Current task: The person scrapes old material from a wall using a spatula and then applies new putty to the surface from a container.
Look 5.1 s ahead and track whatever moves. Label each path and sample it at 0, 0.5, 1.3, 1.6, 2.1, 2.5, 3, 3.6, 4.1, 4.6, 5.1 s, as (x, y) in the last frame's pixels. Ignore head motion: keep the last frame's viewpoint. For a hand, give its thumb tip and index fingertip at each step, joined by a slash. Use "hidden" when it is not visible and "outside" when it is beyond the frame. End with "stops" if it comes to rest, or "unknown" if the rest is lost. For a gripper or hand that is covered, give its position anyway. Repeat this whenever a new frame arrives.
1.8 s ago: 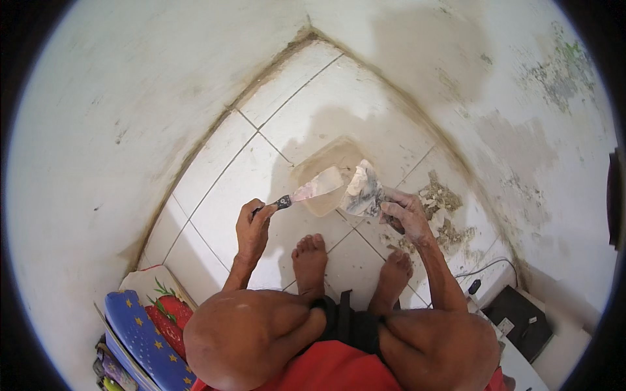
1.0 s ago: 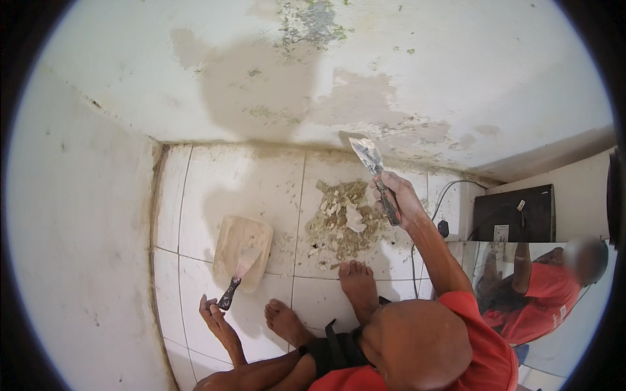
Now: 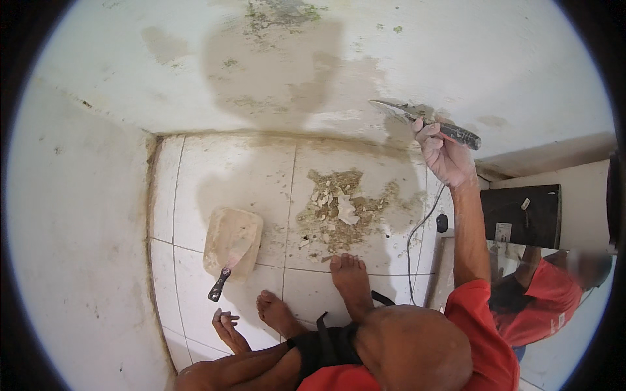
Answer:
wide putty-smeared scraper with grey and orange handle: (423, 120) (480, 118) (385, 150) (408, 115) (396, 163) (395, 144) (459, 145) (387, 117) (442, 149) (376, 153) (410, 136)
left hand: (223, 317)/(219, 308) (257, 314)/(263, 312) (267, 311)/(270, 309) stops
right hand: (443, 119)/(422, 117) (501, 121)/(482, 118) (398, 144)/(384, 145) (425, 113)/(406, 114) (419, 167)/(402, 161) (410, 140)/(388, 136) (475, 142)/(443, 131) (401, 117)/(384, 114) (455, 149)/(431, 144) (386, 144)/(375, 148) (428, 136)/(413, 132)

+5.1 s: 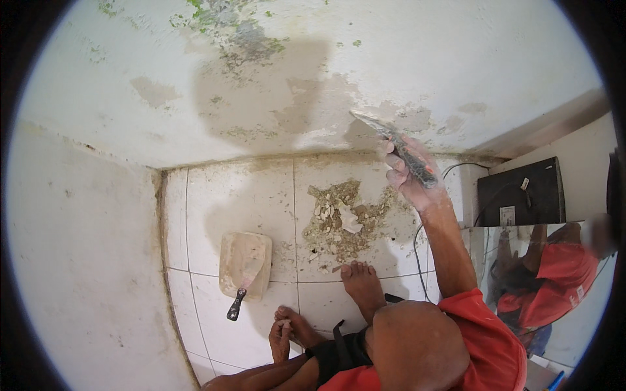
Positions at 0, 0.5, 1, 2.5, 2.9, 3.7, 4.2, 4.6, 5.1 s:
wide putty-smeared scraper with grey and orange handle: (393, 140) (411, 187) (409, 172) (451, 160) (409, 141) (469, 137) (410, 139) (433, 137) (423, 154)
right hand: (411, 135)/(396, 135) (416, 194)/(410, 192) (420, 192)/(420, 170) (481, 175)/(483, 165) (421, 158)/(426, 151) (488, 150)/(495, 143) (428, 154)/(431, 143) (449, 150)/(453, 139) (455, 168)/(463, 159)

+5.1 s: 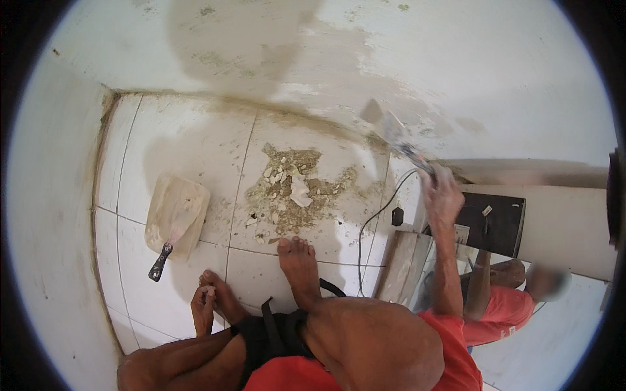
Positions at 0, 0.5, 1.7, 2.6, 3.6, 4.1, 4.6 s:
narrow putty knife with black handle and pinkish blade: (170, 242) (170, 242) (170, 242) (170, 242) (162, 269) stops
wide putty-smeared scraper with grey and orange handle: (405, 148) (418, 129) (474, 151) (396, 197) (212, 220) (224, 211) (208, 200)
left hand: (216, 287)/(218, 287) (213, 291)/(215, 289) (209, 288)/(211, 289) (143, 281)/(151, 275) (166, 296)/(164, 283) (165, 302)/(159, 286) (169, 300)/(162, 285)
right hand: (433, 173)/(444, 167) (432, 150)/(442, 144) (486, 175)/(495, 173) (408, 221)/(403, 215) (231, 231)/(223, 212) (233, 221)/(227, 206) (225, 215)/(220, 220)

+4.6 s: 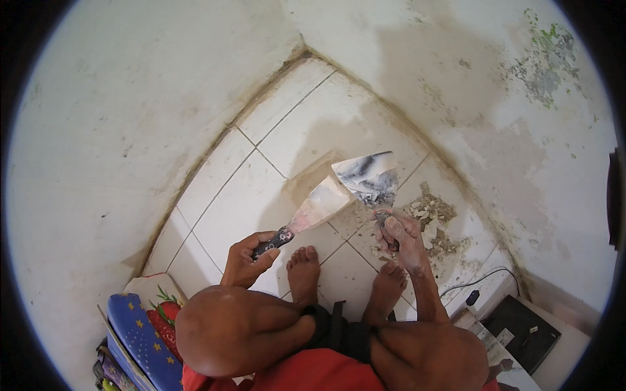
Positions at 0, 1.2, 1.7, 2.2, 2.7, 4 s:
narrow putty knife with black handle and pinkish blade: (297, 224) (299, 212) (297, 210) (290, 214) (297, 234) (308, 212)
wide putty-smeared scraper with grey and orange handle: (378, 197) (388, 204) (376, 229) (379, 233) (376, 243) (500, 273)
left hand: (279, 250)/(277, 234) (279, 243)/(278, 227) (262, 220)/(270, 207) (266, 224)/(274, 221) (271, 237)/(279, 238) (240, 186)/(242, 173)
right hand: (388, 218)/(372, 218) (398, 226)/(390, 227) (392, 240)/(383, 247) (398, 238)/(390, 247) (395, 246)/(391, 255) (497, 275)/(491, 270)

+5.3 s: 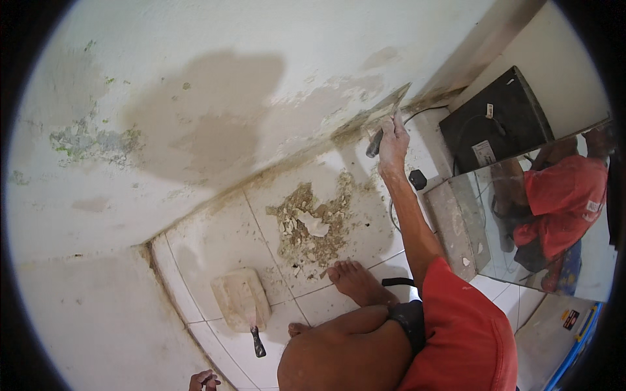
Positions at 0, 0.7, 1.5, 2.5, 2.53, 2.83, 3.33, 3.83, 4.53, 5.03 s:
wide putty-smeared scraper with grey and orange handle: (389, 121) (393, 121) (364, 143) (351, 138) (344, 133) (316, 133) (338, 124) (388, 124) (396, 129) (361, 148)
right hand: (385, 121)/(388, 110) (388, 124)/(385, 121) (352, 143)/(369, 127) (336, 141)/(357, 124) (330, 137)/(352, 120) (297, 142)/(329, 124) (319, 136)/(345, 118) (377, 127)/(391, 112) (381, 141)/(392, 122) (365, 159)/(358, 143)

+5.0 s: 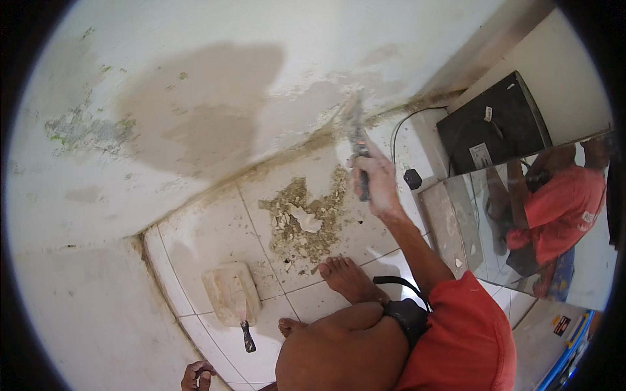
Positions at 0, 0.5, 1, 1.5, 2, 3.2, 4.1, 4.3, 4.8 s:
narrow putty knife with black handle and pinkish blade: (244, 318) (244, 318) (244, 318) (248, 318) (237, 334) (241, 327) (245, 312) stops
wide putty-smeared scraper with grey and orange handle: (359, 145) (369, 133) (310, 213) (262, 282) (253, 282) (221, 229) (156, 100) (156, 93) (184, 54)
left hand: (207, 373)/(207, 365) (207, 373)/(207, 364) (236, 339)/(223, 331) (257, 331)/(252, 333) (248, 353)/(245, 350) (254, 342)/(243, 338) (254, 330)/(250, 325) stops
right hand: (362, 156)/(356, 139) (373, 143)/(364, 131) (334, 226)/(313, 222) (279, 288)/(274, 282) (269, 277)/(253, 273) (237, 245)/(240, 226) (191, 79)/(156, 74) (212, 65)/(152, 86) (252, 25)/(174, 49)

